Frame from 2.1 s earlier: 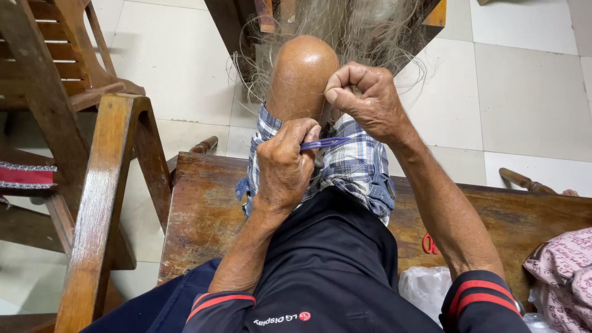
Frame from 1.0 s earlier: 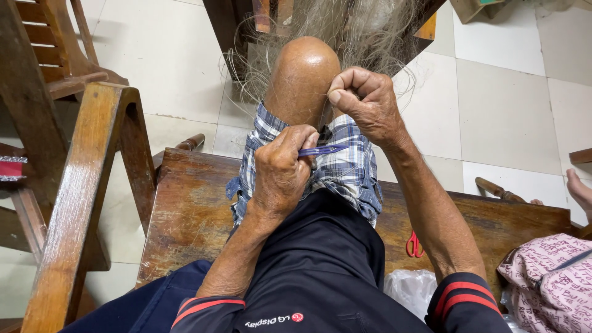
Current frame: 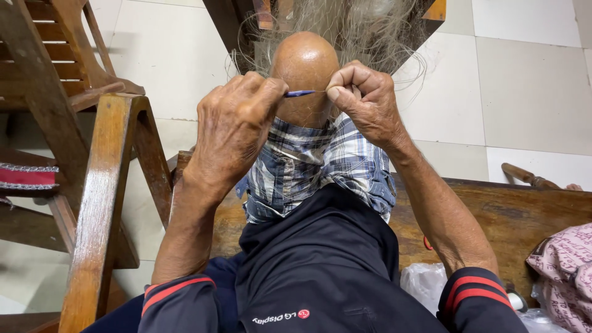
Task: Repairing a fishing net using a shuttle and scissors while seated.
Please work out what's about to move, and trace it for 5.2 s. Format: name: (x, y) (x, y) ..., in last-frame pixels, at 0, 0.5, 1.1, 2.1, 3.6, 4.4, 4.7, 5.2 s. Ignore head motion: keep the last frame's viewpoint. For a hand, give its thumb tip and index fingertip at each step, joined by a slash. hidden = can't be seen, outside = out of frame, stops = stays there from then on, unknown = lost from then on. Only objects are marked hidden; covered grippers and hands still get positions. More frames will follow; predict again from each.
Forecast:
purple netting shuttle: (291, 93) (299, 96) (305, 88) (305, 95) (343, 89) (337, 94) (340, 96) (371, 149)
translucent nylon fishing net: (347, 30) (347, 30) (347, 30) (347, 30) (343, 28) (369, 13) (369, 14) (354, 20)
left hand: (282, 93)/(282, 96) (285, 99)/(285, 99) (296, 84)/(290, 80) (289, 92)/(295, 88) (325, 80)/(343, 67) (335, 98)/(334, 79) (341, 95)/(332, 85) (376, 132)/(381, 136)

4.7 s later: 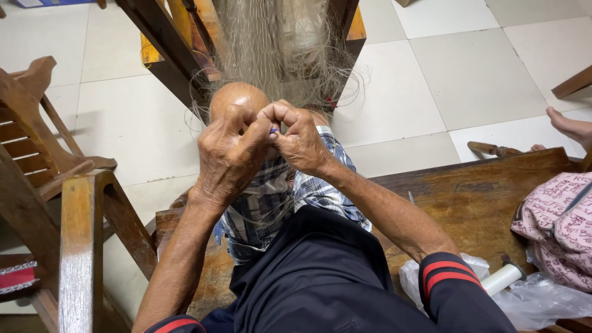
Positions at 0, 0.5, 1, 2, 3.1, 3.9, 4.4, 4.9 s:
purple netting shuttle: (274, 131) (306, 172) (281, 238) (268, 158) (262, 143) (257, 146) (260, 140) (261, 131)
translucent nylon fishing net: (282, 57) (272, 65) (267, 78) (261, 77) (269, 85) (270, 85) (271, 83) (270, 80)
left hand: (273, 130)/(265, 123) (306, 156)/(312, 159) (293, 240)/(305, 214) (268, 165)/(275, 152) (261, 154)/(252, 142) (256, 156)/(252, 153) (261, 150)/(252, 128) (260, 137)/(258, 131)
right hand: (258, 131)/(261, 127) (264, 133)/(263, 129) (263, 132)/(268, 135) (255, 141)/(260, 143) (273, 134)/(275, 135) (271, 130)/(277, 133) (273, 133)/(277, 134) (267, 135)/(275, 137)

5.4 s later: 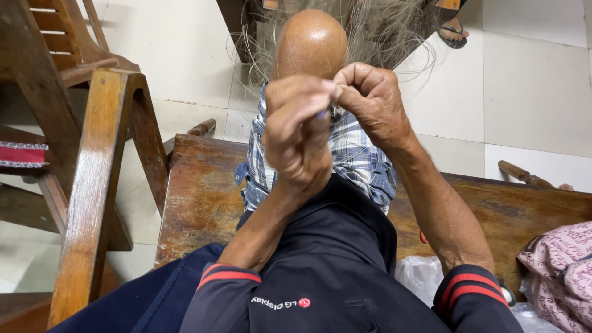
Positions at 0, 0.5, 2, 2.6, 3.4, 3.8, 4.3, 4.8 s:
purple netting shuttle: (321, 115) (306, 227) (339, 312) (341, 287) (371, 249) (366, 273) (349, 274) (352, 274)
translucent nylon fishing net: (365, 26) (375, 21) (383, 21) (379, 19) (381, 22) stops
left hand: (323, 116)/(322, 103) (311, 222)/(313, 212) (345, 299)/(346, 290) (333, 278)/(350, 269) (368, 249)/(378, 241) (358, 272)/(373, 262) (344, 269)/(357, 260) (346, 271)/(360, 263)

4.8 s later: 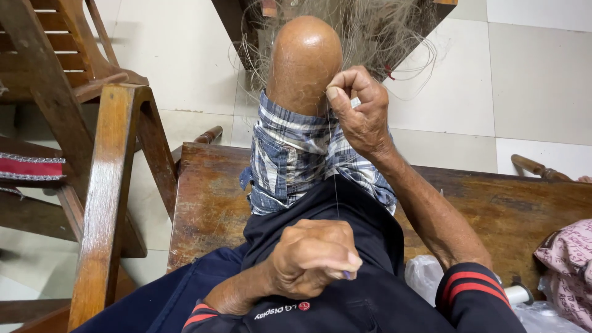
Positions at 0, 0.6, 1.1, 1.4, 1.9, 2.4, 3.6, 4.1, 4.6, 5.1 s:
purple netting shuttle: (346, 274) (351, 247) (348, 234) (347, 220) (354, 213) (382, 208) (358, 79) (368, 63) (353, 45) (337, 34)
translucent nylon fishing net: (361, 28) (363, 26) (373, 31) (373, 31) (373, 31) (371, 46) (337, 26) outside outside outside
left hand: (340, 271)/(354, 263) (346, 247)/(358, 238) (344, 234)/(355, 227) (343, 221)/(354, 210) (324, 207)/(329, 181) (297, 13)/(283, 28) (295, 57)/(304, 50) (330, 66)/(301, 44) (305, 57)/(298, 59) (300, 53)/(299, 58)
right hand: (331, 87)/(333, 92) (336, 88)/(335, 83) (371, 137)/(380, 101) (367, 212)/(365, 175) (348, 213)/(336, 202) (371, 212)/(359, 199) (363, 85)/(365, 80) (376, 74)/(377, 65) (362, 35)/(360, 36) (347, 2)/(344, 19)

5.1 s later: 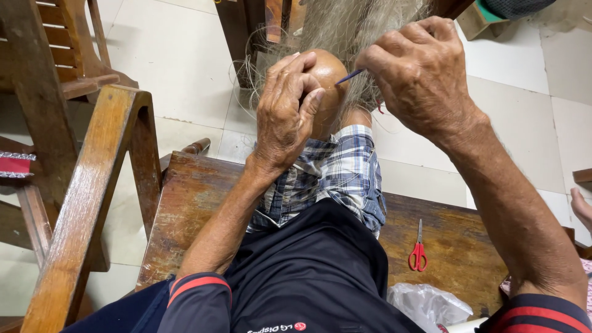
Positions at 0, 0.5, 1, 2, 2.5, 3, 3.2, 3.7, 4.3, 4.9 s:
purple netting shuttle: (353, 75) (338, 87) (334, 88) (337, 86) (315, 83) (277, 97) (247, 104) (193, 143) hidden hidden
translucent nylon fishing net: (347, 32) (347, 31) (349, 31) (361, 31) (368, 40) (366, 45) (365, 46) (369, 47) (358, 48) (358, 49)
left hand: (320, 88)/(316, 91) (320, 84)/(313, 65) (320, 83)/(316, 85) (328, 92)/(328, 73) (294, 79)/(304, 67) (253, 100)/(264, 80) (208, 102)/(231, 88) (144, 122)/(189, 123) (241, 142)/(258, 148) (285, 148)/(281, 162)
right hand: (366, 50)/(361, 63) (359, 74)/(350, 76) (346, 89)/(340, 79) (339, 89)/(342, 69) (348, 115)/(362, 62) (327, 116)/(354, 80) (327, 115)/(353, 84) (329, 116)/(349, 86) (340, 115)/(346, 96) (341, 107)/(351, 95)

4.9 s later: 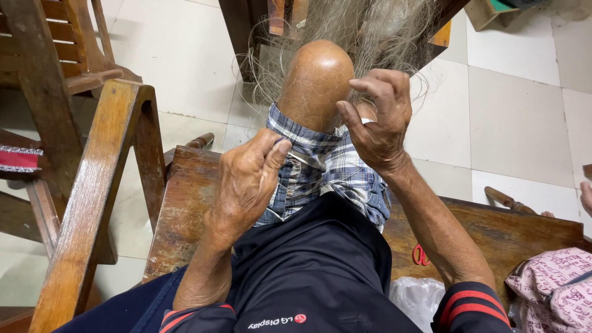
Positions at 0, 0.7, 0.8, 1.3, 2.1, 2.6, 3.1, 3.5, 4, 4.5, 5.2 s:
purple netting shuttle: hidden (276, 152) (274, 150) (275, 153) (310, 166) (294, 163) (287, 161) (286, 167) (289, 159) (289, 159) (269, 159)
left hand: (285, 139)/(282, 154) (284, 150)/(284, 161) (281, 149)/(281, 160) (282, 152)/(282, 165) (319, 164)/(320, 170) (307, 164)/(301, 148) (298, 154)/(300, 153) (299, 159)/(301, 157) (303, 154)/(305, 152) (307, 148)/(312, 137) (285, 146)/(298, 136)
right hand: (342, 97)/(353, 85) (335, 92)/(335, 93) (335, 92)/(336, 93) (335, 94)/(336, 97) (325, 98)/(328, 103) (326, 90)/(342, 104) (335, 87)/(342, 97) (335, 87)/(340, 96) (331, 85)/(341, 95) (344, 115)/(341, 104) (316, 141)/(317, 131)

